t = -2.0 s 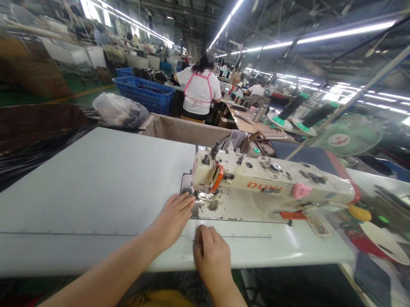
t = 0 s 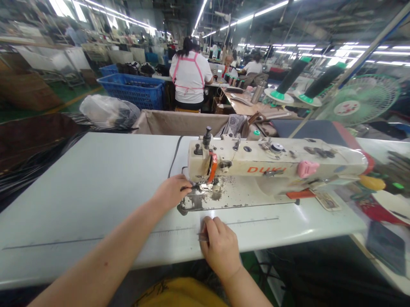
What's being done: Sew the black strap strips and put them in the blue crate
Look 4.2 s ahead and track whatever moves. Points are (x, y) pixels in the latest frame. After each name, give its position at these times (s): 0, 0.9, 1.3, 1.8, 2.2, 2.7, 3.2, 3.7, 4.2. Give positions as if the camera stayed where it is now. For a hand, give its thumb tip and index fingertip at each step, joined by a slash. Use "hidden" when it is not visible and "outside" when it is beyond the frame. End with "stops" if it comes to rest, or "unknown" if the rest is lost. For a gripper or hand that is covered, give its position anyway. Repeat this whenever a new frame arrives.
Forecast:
black strap strip: (172, 169) (174, 193) (171, 198) (150, 205) (142, 223) (194, 240) stops
small metal thread snips: hidden (214, 234) (222, 232) (240, 244) (288, 264) (319, 292) (348, 297) (347, 302) (333, 287)
left hand: (189, 187)/(192, 187) (200, 208)/(197, 193) (199, 217)/(198, 199) (201, 217)/(204, 206) (199, 213)/(203, 211) (191, 215)/(202, 210) (192, 215)/(199, 209) (189, 213)/(199, 209) (194, 216)/(200, 209)
right hand: (208, 228)/(203, 221) (212, 227)/(206, 223) (215, 224)/(209, 223) (231, 234)/(225, 232) (272, 245)/(269, 243) (315, 275)/(310, 278) (338, 278)/(336, 281) (329, 279)/(327, 282) (316, 268)/(311, 269)

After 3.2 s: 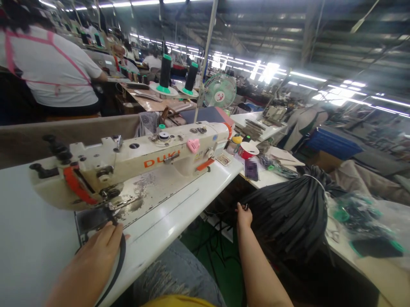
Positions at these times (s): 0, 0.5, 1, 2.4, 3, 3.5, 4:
black strap strip: (120, 264) (120, 262) (122, 263) (133, 246) (114, 218) (101, 204) (96, 197)
black strap strip: hidden hidden (253, 196) (253, 191) hidden hidden (168, 226)
small metal thread snips: (246, 206) (246, 209) (239, 207) (235, 200) hidden hidden hidden
left hand: (109, 242)/(122, 228) (105, 243)/(122, 228) (113, 241)/(123, 228) (109, 240)/(124, 221) (120, 234)/(126, 220) (121, 233)/(125, 220) (116, 235)/(124, 222)
right hand: (240, 201)/(241, 203) (237, 204)/(238, 207) (231, 203)/(229, 206) (223, 195)/(223, 198) unknown

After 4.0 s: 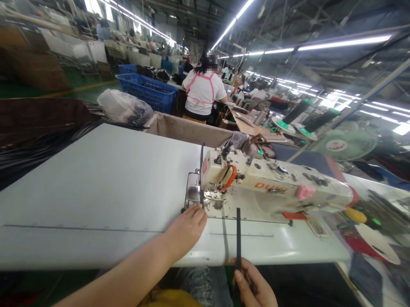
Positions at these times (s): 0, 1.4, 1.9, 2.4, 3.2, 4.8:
black strap strip: (201, 183) (195, 178) (195, 175) (195, 172) (179, 163) (157, 176)
black strap strip: (239, 252) (209, 241) (203, 231) (203, 229) (206, 217) (202, 202)
small metal thread snips: hidden hidden (209, 237) (208, 235) (212, 227) (197, 227)
left hand: (199, 220)/(206, 215) (197, 185)/(202, 179) unknown
right hand: (236, 269)/(230, 260) (212, 250)/(210, 230) (207, 238)/(203, 221) (205, 234)/(203, 218) (210, 225)/(204, 222) (206, 228)/(203, 208)

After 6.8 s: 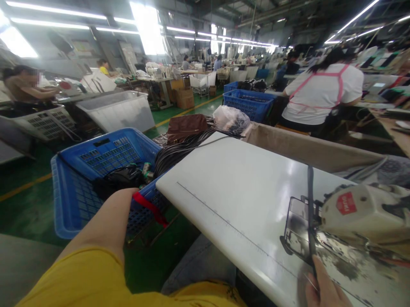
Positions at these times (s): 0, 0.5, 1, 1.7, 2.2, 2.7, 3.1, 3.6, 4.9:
black strap strip: hidden (313, 238) (311, 241) (315, 252) (312, 227) (309, 220) (308, 219) (308, 217) (285, 194)

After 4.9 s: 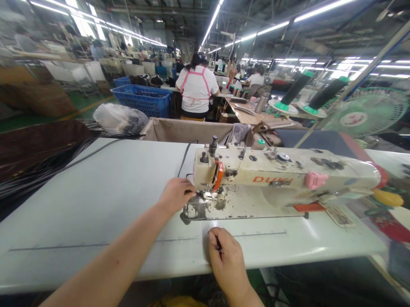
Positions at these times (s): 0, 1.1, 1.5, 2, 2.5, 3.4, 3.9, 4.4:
black strap strip: (179, 173) (176, 193) (169, 208) (202, 240) (199, 236) (196, 231) (196, 233) hidden
small metal thread snips: (218, 244) (219, 248) (230, 259) (324, 298) outside outside outside (333, 305)
left hand: (194, 191)/(196, 192) (200, 214)/(200, 201) (198, 228)/(201, 208) (205, 234)/(204, 215) unknown
right hand: (212, 235)/(208, 241) (214, 237)/(211, 246) (221, 246)/(216, 252) (313, 275)/(297, 277) outside (348, 297)/(333, 294) (325, 288)/(313, 288) (314, 279)/(302, 283)

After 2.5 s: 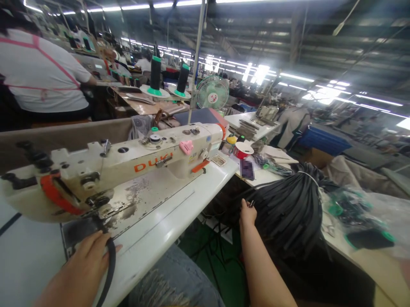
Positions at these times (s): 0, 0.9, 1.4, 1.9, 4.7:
black strap strip: (115, 259) (113, 256) (115, 257) hidden (83, 207)
black strap strip: hidden (251, 195) (249, 195) (246, 195) (159, 222)
small metal thread snips: (250, 204) (242, 206) (233, 208) (227, 210) hidden
right hand: (242, 198)/(243, 200) (232, 199)/(228, 203) (224, 204)/(221, 209) (217, 205)/(215, 212) (155, 240)/(160, 224)

